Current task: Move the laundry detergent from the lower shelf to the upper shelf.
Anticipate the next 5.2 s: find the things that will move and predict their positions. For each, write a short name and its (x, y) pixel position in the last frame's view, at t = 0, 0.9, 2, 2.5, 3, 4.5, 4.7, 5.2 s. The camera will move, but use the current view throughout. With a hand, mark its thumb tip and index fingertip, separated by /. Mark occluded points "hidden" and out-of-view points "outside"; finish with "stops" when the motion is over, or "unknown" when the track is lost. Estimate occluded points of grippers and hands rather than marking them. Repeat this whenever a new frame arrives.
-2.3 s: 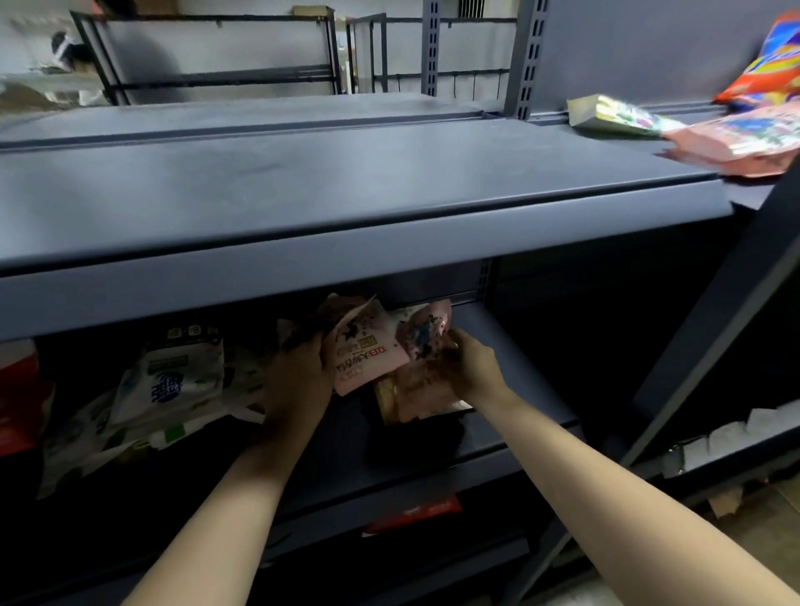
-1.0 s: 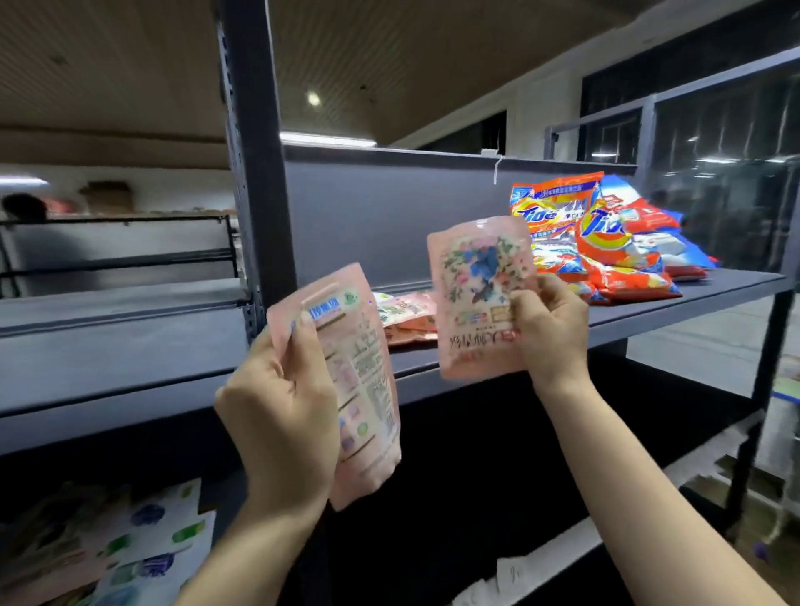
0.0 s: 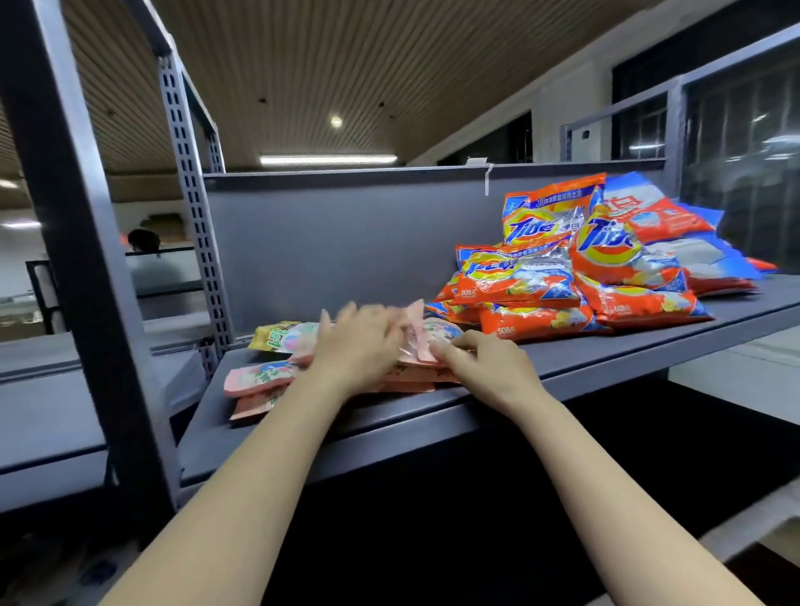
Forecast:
pink detergent pouch: (356, 344) (324, 356) hidden hidden hidden hidden hidden hidden
white and green detergent pouch: hidden hidden outside outside outside outside (53, 487) (280, 226)
white and green detergent pouch: outside outside outside outside outside (141, 526) (314, 404) (418, 249)
left hand: (399, 323)/(405, 312) (295, 394)/(299, 384) outside outside outside outside outside (234, 238)/(243, 258)
right hand: (437, 340)/(447, 346) (395, 410)/(406, 382) outside outside outside (227, 434)/(224, 423) (376, 302)/(366, 299) (470, 193)/(472, 197)

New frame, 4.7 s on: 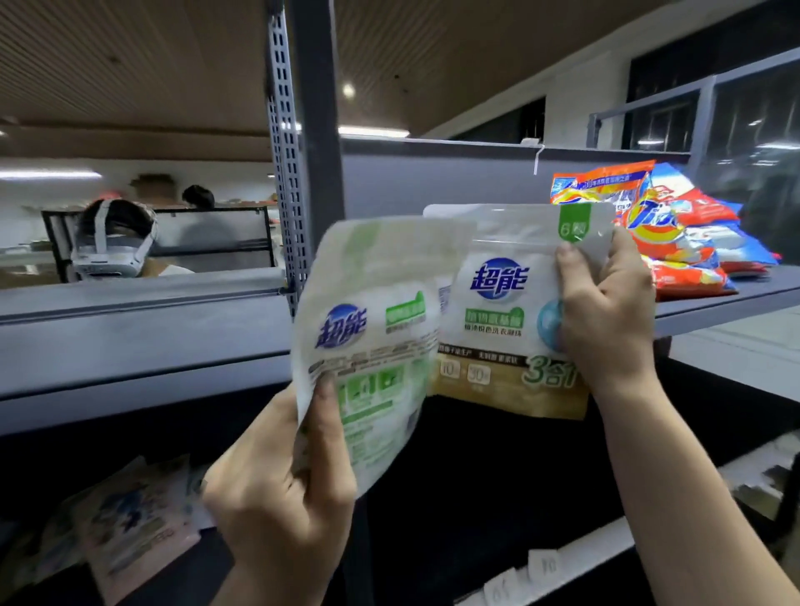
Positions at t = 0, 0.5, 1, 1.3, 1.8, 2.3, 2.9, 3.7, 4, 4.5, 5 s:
white and green detergent pouch: (372, 344) (454, 180) (419, 180) (424, 185) (428, 279) (418, 276) stops
white and green detergent pouch: (515, 310) (523, 213) (450, 275) (443, 278) (458, 281) stops
pink detergent pouch: (131, 525) (131, 525) (131, 525) (131, 525) (131, 525) (131, 525) (131, 525) (131, 525) (136, 522) (164, 522) (162, 522)
left hand: (320, 387)/(327, 395) (444, 183)/(429, 202) (412, 182)/(400, 188) (408, 196)/(408, 183) (428, 243)/(415, 248) (453, 274)/(450, 282) (237, 493)/(247, 486) outside outside outside outside
right hand: (565, 237)/(565, 233) (579, 166)/(575, 170) (469, 244)/(473, 246) (462, 268)/(452, 269) (465, 259)/(457, 260) (478, 266)/(467, 263) (349, 474)/(334, 473) outside/(84, 603) (70, 602)/(87, 584) (124, 571)/(183, 534) (113, 585)/(180, 537)

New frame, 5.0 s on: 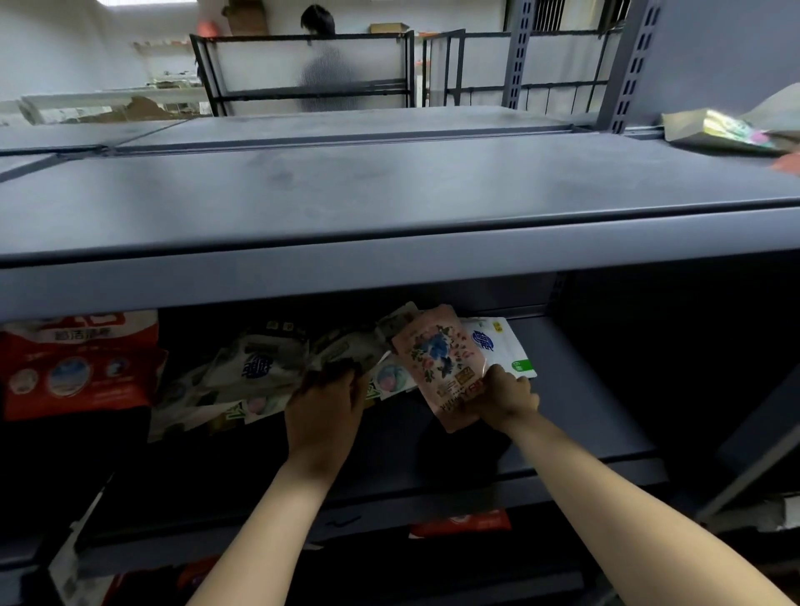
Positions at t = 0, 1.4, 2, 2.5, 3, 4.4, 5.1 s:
pink detergent pouch: (441, 365) hidden hidden outside outside outside outside
white and green detergent pouch: (350, 356) hidden hidden outside outside outside outside

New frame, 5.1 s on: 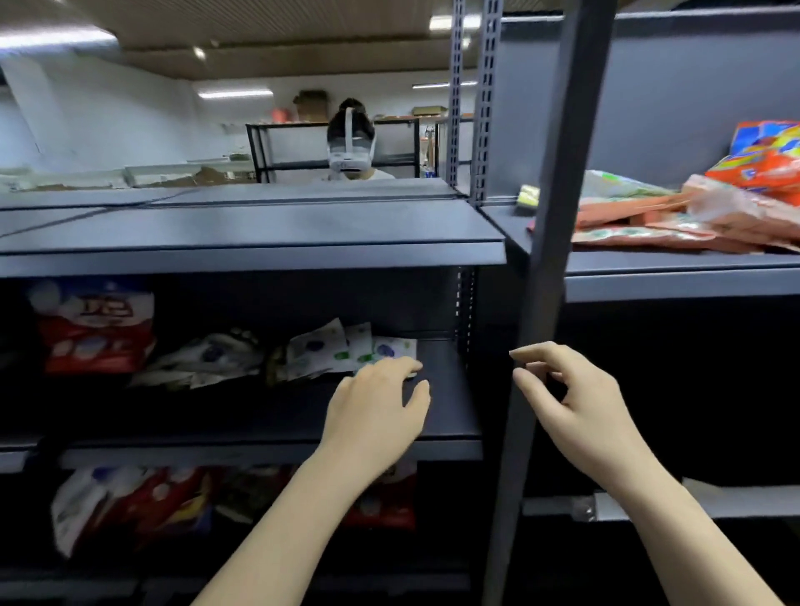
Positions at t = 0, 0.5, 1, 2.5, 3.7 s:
white and green detergent pouch: (212, 354) (212, 354) (212, 354) (244, 342) (532, 402)
white and green detergent pouch: (312, 350) (312, 350) (312, 350) (346, 355) outside
left hand: (425, 373)/(424, 351) (237, 411)/(244, 394) (192, 394)/(196, 387) (215, 320)/(213, 331) (510, 346)/(515, 360)
right hand: (516, 373)/(507, 359) (350, 415)/(351, 399) (309, 395)/(322, 378) (343, 356)/(357, 348) outside

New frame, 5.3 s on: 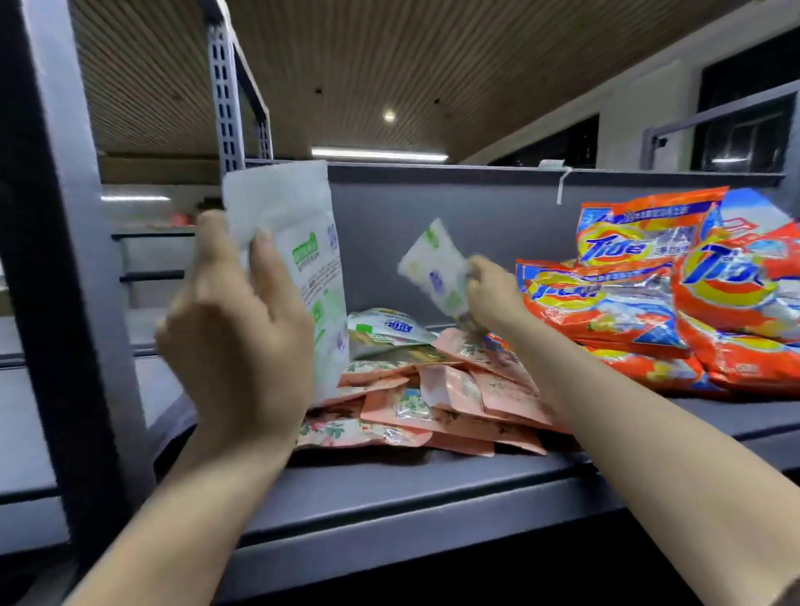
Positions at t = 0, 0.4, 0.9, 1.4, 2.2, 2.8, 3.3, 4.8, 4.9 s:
white and green detergent pouch: (298, 275) (397, 233) (421, 319) (402, 307) stops
white and green detergent pouch: (438, 269) (434, 321) hidden hidden hidden hidden hidden hidden hidden
white and green detergent pouch: (9, 601) (9, 601) (9, 601) (9, 601) (9, 601) (9, 601) (9, 601) outside outside
white and green detergent pouch: (124, 588) (124, 588) (124, 588) (124, 588) (124, 588) (124, 588) (124, 588) outside outside
left hand: (256, 235)/(236, 236) (404, 215)/(387, 224) (406, 303)/(401, 305) (383, 343)/(381, 351) outside outside outside outside outside
right hand: (472, 278)/(463, 279) (465, 326)/(449, 327) (485, 323)/(472, 320) (501, 369)/(487, 348) outside outside outside outside/(75, 593) outside

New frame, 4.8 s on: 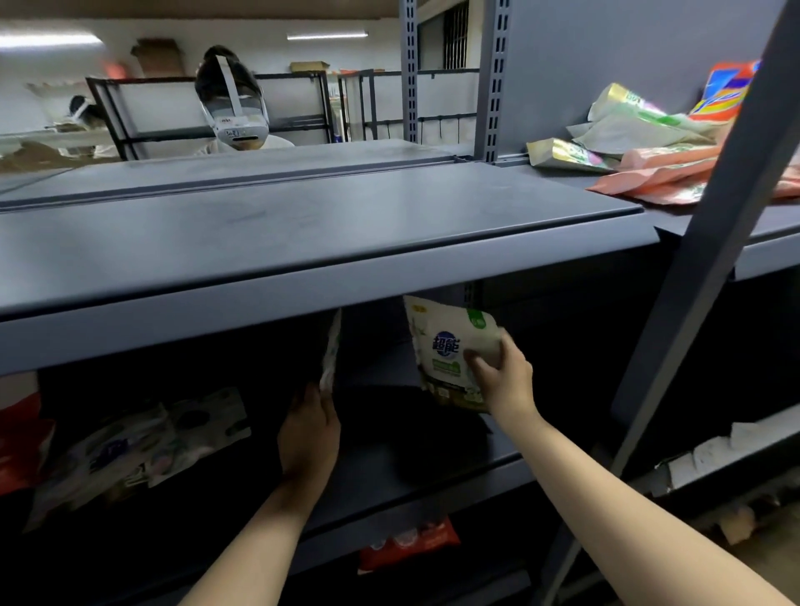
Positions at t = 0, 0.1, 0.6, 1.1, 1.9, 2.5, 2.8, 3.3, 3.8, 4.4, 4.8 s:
white and green detergent pouch: (331, 354) (343, 359) (456, 375) (760, 319) outside (640, 99) (654, 100) (620, 107) stops
white and green detergent pouch: (452, 352) (460, 360) (582, 361) outside outside outside (795, 12) (714, 106) (732, 105) stops
left hand: (324, 396)/(317, 404) (331, 395)/(324, 408) (421, 387)/(418, 384) (785, 368)/(729, 335) outside (661, 112)/(653, 108) (670, 103)/(644, 90) (688, 87)/(659, 90) (790, 81)/(753, 94) outside (636, 413)/(605, 402)
right hand: (470, 350)/(473, 336) (485, 366)/(476, 348) (660, 340)/(635, 329) outside outside outside outside (751, 110)/(715, 98) outside outside outside/(789, 353)

